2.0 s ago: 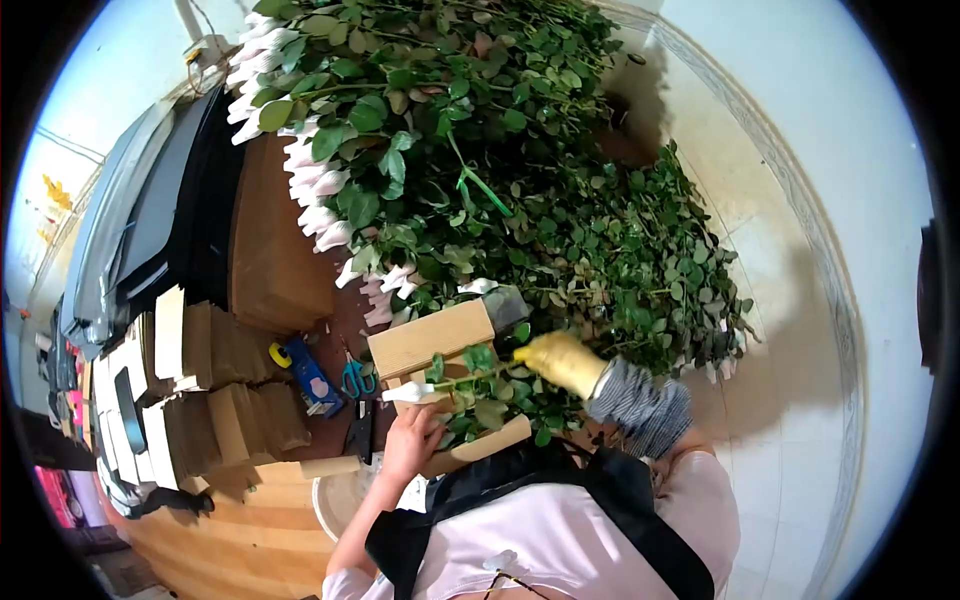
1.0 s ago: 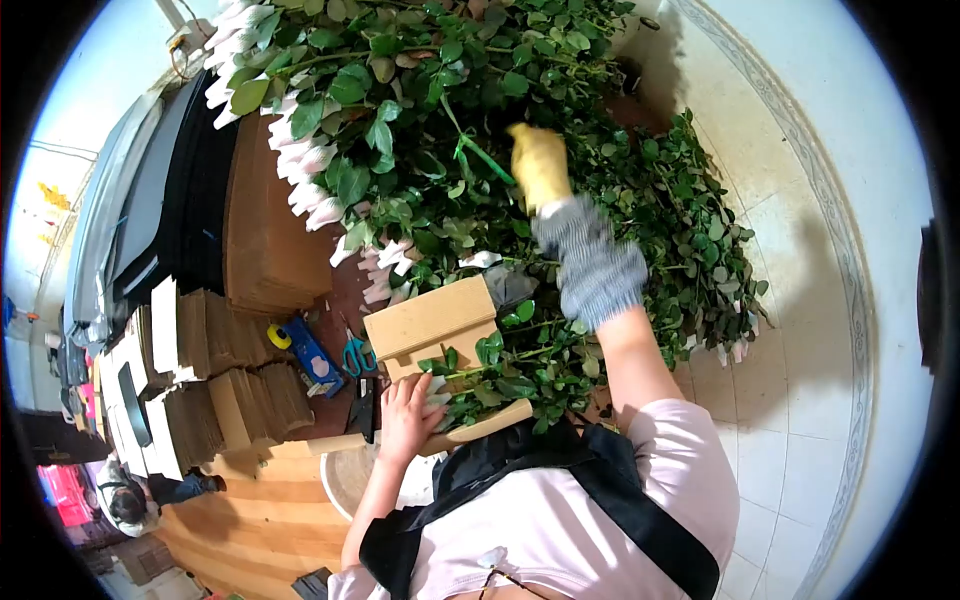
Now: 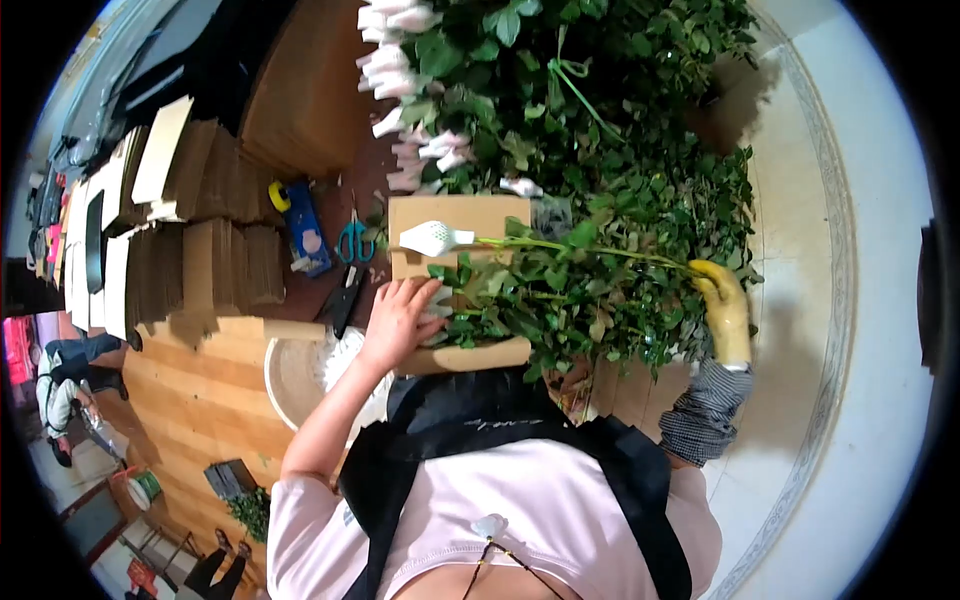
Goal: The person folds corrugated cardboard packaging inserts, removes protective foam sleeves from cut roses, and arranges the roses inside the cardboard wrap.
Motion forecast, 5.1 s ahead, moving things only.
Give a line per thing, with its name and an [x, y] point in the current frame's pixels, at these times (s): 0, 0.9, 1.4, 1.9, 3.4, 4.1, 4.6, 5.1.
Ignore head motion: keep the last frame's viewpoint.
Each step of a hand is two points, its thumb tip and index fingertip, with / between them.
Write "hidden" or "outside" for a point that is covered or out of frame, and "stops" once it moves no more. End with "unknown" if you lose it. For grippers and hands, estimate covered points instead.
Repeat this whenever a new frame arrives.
pink long-stemmed rose: hidden hidden hidden hidden [448, 336] [419, 335] stops
pink long-stemmed rose: [466, 300] [466, 300] [466, 300] [466, 300] [466, 300] [440, 310] [429, 306] [429, 306]
pink long-stemmed rose: [480, 240] [467, 268] [445, 269] [444, 270] [439, 288] [439, 288] [444, 284] [425, 285]
pink long-stemmed rose: hidden hidden hidden outside [437, 257] [437, 257] [437, 257] [460, 256]
white foam net sleeve: [441, 295] [441, 295] [441, 295] [441, 295] [441, 295] [422, 310] hidden hidden
white foam net sleeve: [430, 238] [422, 270] [424, 271] [426, 270] [427, 288] [427, 288] [429, 283] hidden
white foam net sleeve: hidden hidden hidden outside [425, 258] [425, 258] [425, 258] [445, 257]
left hand: [437, 323]/[436, 282] [432, 321]/[432, 288] [436, 322]/[434, 284] [438, 320]/[436, 282] [406, 335]/[397, 327] [419, 310]/[406, 312] [414, 286]/[401, 285] [423, 278]/[413, 270]
right hand: [700, 278]/[697, 261] [641, 282]/[636, 260] [612, 129]/[618, 94] outside [469, 333]/[468, 327] [465, 315]/[475, 307] [466, 288]/[467, 283] [479, 269]/[483, 273]

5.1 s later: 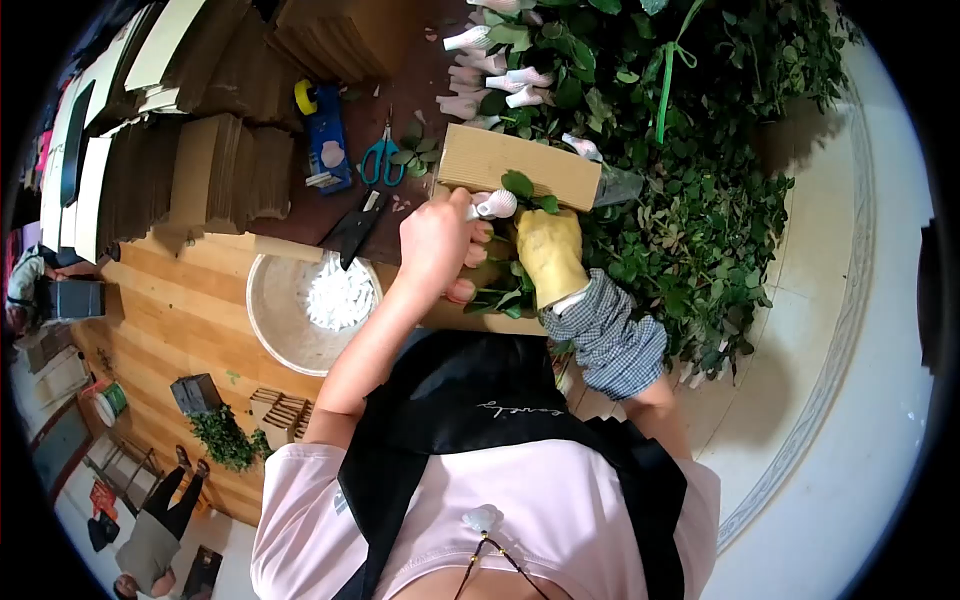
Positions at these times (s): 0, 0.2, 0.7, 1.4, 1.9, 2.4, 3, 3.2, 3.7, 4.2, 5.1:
pink long-stemmed rose: [482, 231] [482, 231] [482, 231] [482, 231] [482, 231] [482, 231] [474, 247] [468, 247] stops
pink long-stemmed rose: [506, 204] [508, 205] [507, 206] [482, 206] [482, 206] [482, 206] [475, 203] [475, 212] [473, 214] [466, 221] [466, 222]
left hand: [470, 223]/[459, 211] [461, 216]/[453, 212] [484, 221]/[473, 209] [438, 261]/[432, 253] [442, 260]/[442, 250] [461, 294]/[463, 274] [462, 296]/[464, 277] [447, 270]/[450, 253] [471, 237]/[456, 209] [440, 238]/[427, 213] [481, 306]/[467, 274]
right hand: [525, 223]/[526, 229] [522, 221]/[525, 226] [520, 220]/[527, 222] [484, 266]/[498, 259] [471, 296]/[494, 273] [492, 268]/[505, 257] [494, 237]/[507, 223] [496, 243]/[500, 223] [507, 235]/[499, 206] [488, 232]/[481, 198] [491, 250]/[499, 254]

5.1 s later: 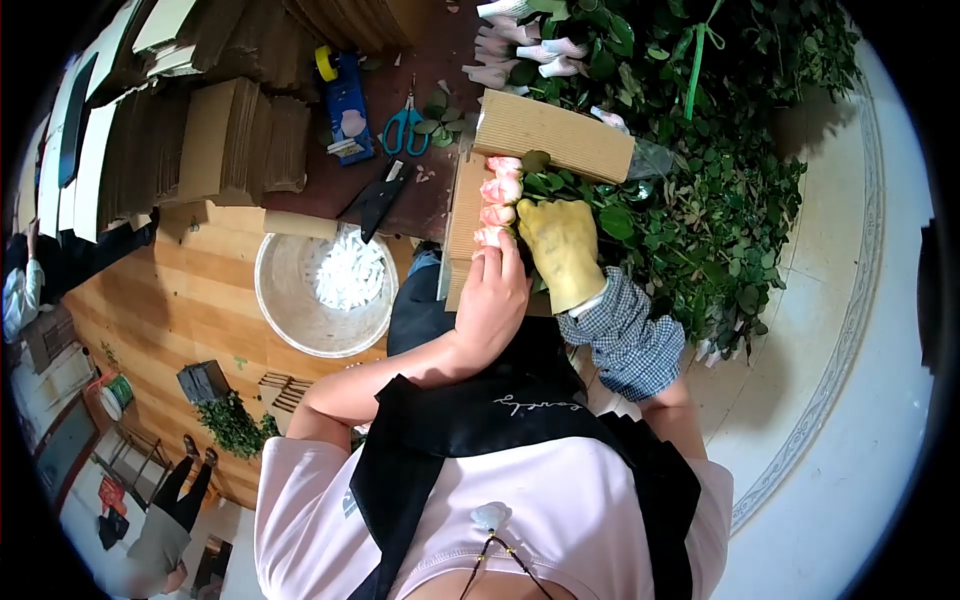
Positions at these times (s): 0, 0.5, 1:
left hand: [518, 277]/[503, 244] [318, 174]/[293, 140] [223, 161]/[213, 134]
right hand: [525, 220]/[533, 224] [520, 235]/[520, 209] [520, 236]/[529, 221]

